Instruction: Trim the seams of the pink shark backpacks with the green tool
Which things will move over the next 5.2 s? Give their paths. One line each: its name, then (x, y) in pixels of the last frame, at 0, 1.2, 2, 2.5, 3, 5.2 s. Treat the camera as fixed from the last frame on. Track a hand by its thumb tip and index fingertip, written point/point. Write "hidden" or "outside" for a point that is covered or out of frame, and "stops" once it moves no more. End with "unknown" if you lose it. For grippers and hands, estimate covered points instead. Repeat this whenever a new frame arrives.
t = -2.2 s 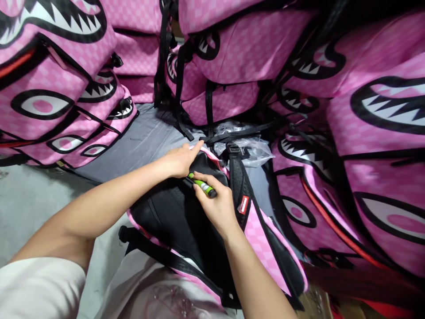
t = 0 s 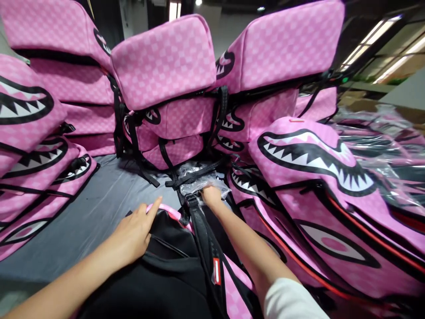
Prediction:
green pen-shaped tool: hidden (187, 249) (155, 263) (129, 246) (257, 277) hidden
pink shark backpack: (169, 279) outside outside outside outside hidden
pink shark backpack: (20, 120) (20, 120) (20, 120) (20, 120) (20, 120) outside
left hand: (145, 231)/(160, 198) (149, 242)/(154, 199) (138, 267)/(128, 223) (128, 261)/(125, 223) (131, 254)/(126, 216) outside
right hand: (198, 193)/(203, 190) (178, 248)/(170, 242) (163, 261)/(157, 260) (132, 253)/(127, 244) (211, 276)/(201, 265) unknown

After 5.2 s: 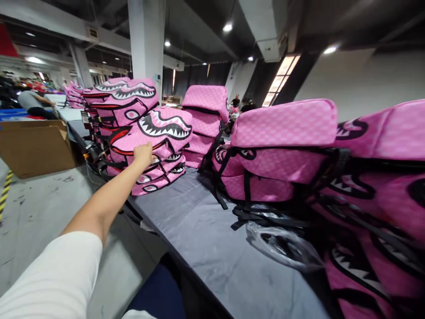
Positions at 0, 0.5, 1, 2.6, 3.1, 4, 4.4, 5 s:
green pen-shaped tool: hidden hidden (273, 307) hidden hidden (300, 313) (292, 313) (288, 308)
pink shark backpack: (154, 135) (174, 134) (195, 263) (218, 239) (214, 230) (209, 247) stops
left hand: (156, 155)/(150, 144) (143, 115)/(137, 126) (161, 228)/(161, 220) (263, 280)/(246, 249) (257, 277)/(251, 256) (245, 280)/(247, 268) (248, 279)/(245, 271) (249, 278)/(245, 270)

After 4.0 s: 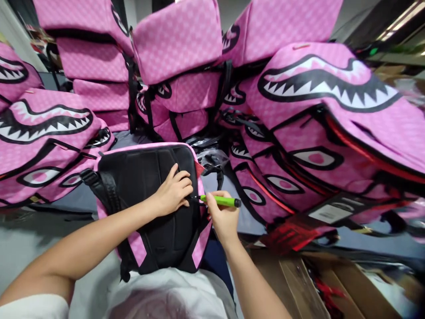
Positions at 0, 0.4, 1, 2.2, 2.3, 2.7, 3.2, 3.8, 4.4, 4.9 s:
green pen-shaped tool: (220, 200) (217, 203) (215, 202) (214, 203) (216, 203) (220, 221) (218, 207) (182, 220) (185, 216) (190, 213)
pink shark backpack: (151, 204) (151, 203) (151, 204) (153, 208) (152, 208) (146, 218) (163, 243) (164, 240) (167, 230) (168, 229)
left hand: (190, 203)/(189, 195) (191, 201)/(189, 197) (192, 200)/(188, 196) (191, 202)/(188, 196) (192, 203)/(187, 196) (184, 210)/(175, 202) (187, 208)/(173, 206) (161, 193)/(167, 157) (166, 197)/(173, 155) (167, 192)/(177, 158)
right hand: (207, 193)/(209, 198) (203, 196)/(204, 200) (201, 195)/(203, 199) (202, 197)/(203, 200) (202, 198)/(203, 200) (206, 213)/(206, 198) (203, 202)/(198, 188) (176, 210)/(168, 199) (177, 211)/(173, 201) (183, 205)/(181, 193)

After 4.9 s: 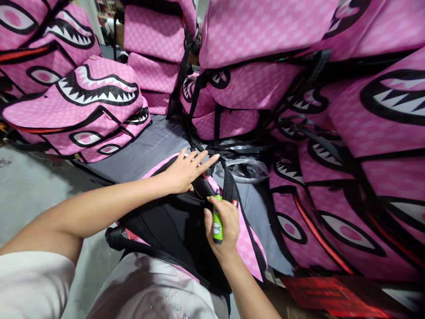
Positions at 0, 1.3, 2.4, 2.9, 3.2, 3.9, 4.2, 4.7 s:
green pen-shaped tool: (217, 222) (212, 181) (195, 189) (199, 192) (197, 190) (199, 192) (204, 197) (205, 197)
pink shark backpack: (186, 226) (183, 227) (183, 222) (180, 223) stops
left hand: (193, 188)/(218, 156) (194, 184)/(206, 153) (193, 180)/(201, 158) stops
right hand: (210, 208)/(213, 197) (203, 185)/(212, 166) (211, 199)/(194, 195) (215, 201)/(197, 198) (213, 199)/(196, 197) (209, 198)/(195, 195) (202, 201)/(197, 193) (201, 193)/(201, 194)

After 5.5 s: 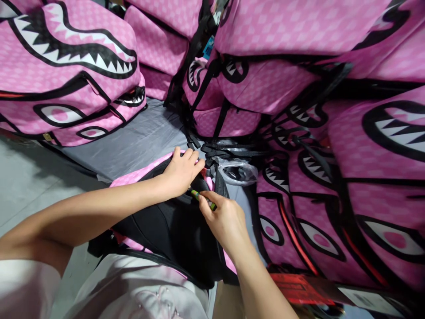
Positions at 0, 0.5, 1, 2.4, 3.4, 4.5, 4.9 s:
green pen-shaped tool: (203, 199) (205, 202) (204, 204) (188, 196) (182, 189) stops
pink shark backpack: (174, 226) (175, 228) (185, 236) (188, 232) (180, 224) stops
left hand: (193, 181)/(202, 162) (191, 181)/(203, 161) (169, 189)/(201, 153) (167, 176)/(178, 143) stops
right hand: (204, 198)/(201, 197) (205, 199)/(201, 199) (207, 203)/(202, 200) (187, 196)/(183, 192) (182, 191)/(179, 186) stops

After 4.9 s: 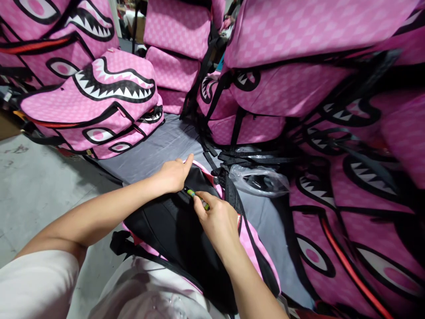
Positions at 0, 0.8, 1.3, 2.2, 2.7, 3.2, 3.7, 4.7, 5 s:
green pen-shaped tool: (197, 198) (198, 202) (209, 207) (213, 208) (298, 207) (252, 181) (266, 187) (244, 200) (202, 197)
pink shark backpack: (194, 235) (192, 236) (193, 236) (195, 238) (195, 231) (191, 224) (188, 206) (183, 253) (182, 244)
left hand: (181, 183)/(190, 155) (182, 182)/(191, 156) (183, 182)/(191, 157) (186, 182)/(191, 154) (182, 184)/(192, 153) (182, 187)/(194, 153) (181, 190)/(195, 155) (192, 186)/(193, 183) (166, 194)/(161, 172)
right hand: (195, 197)/(193, 194) (199, 201)/(195, 198) (208, 203)/(202, 200) (212, 206)/(205, 203) (281, 202)/(279, 203) (250, 181)/(255, 180) (271, 191)/(263, 187) (221, 195)/(216, 197) (206, 202)/(202, 203)

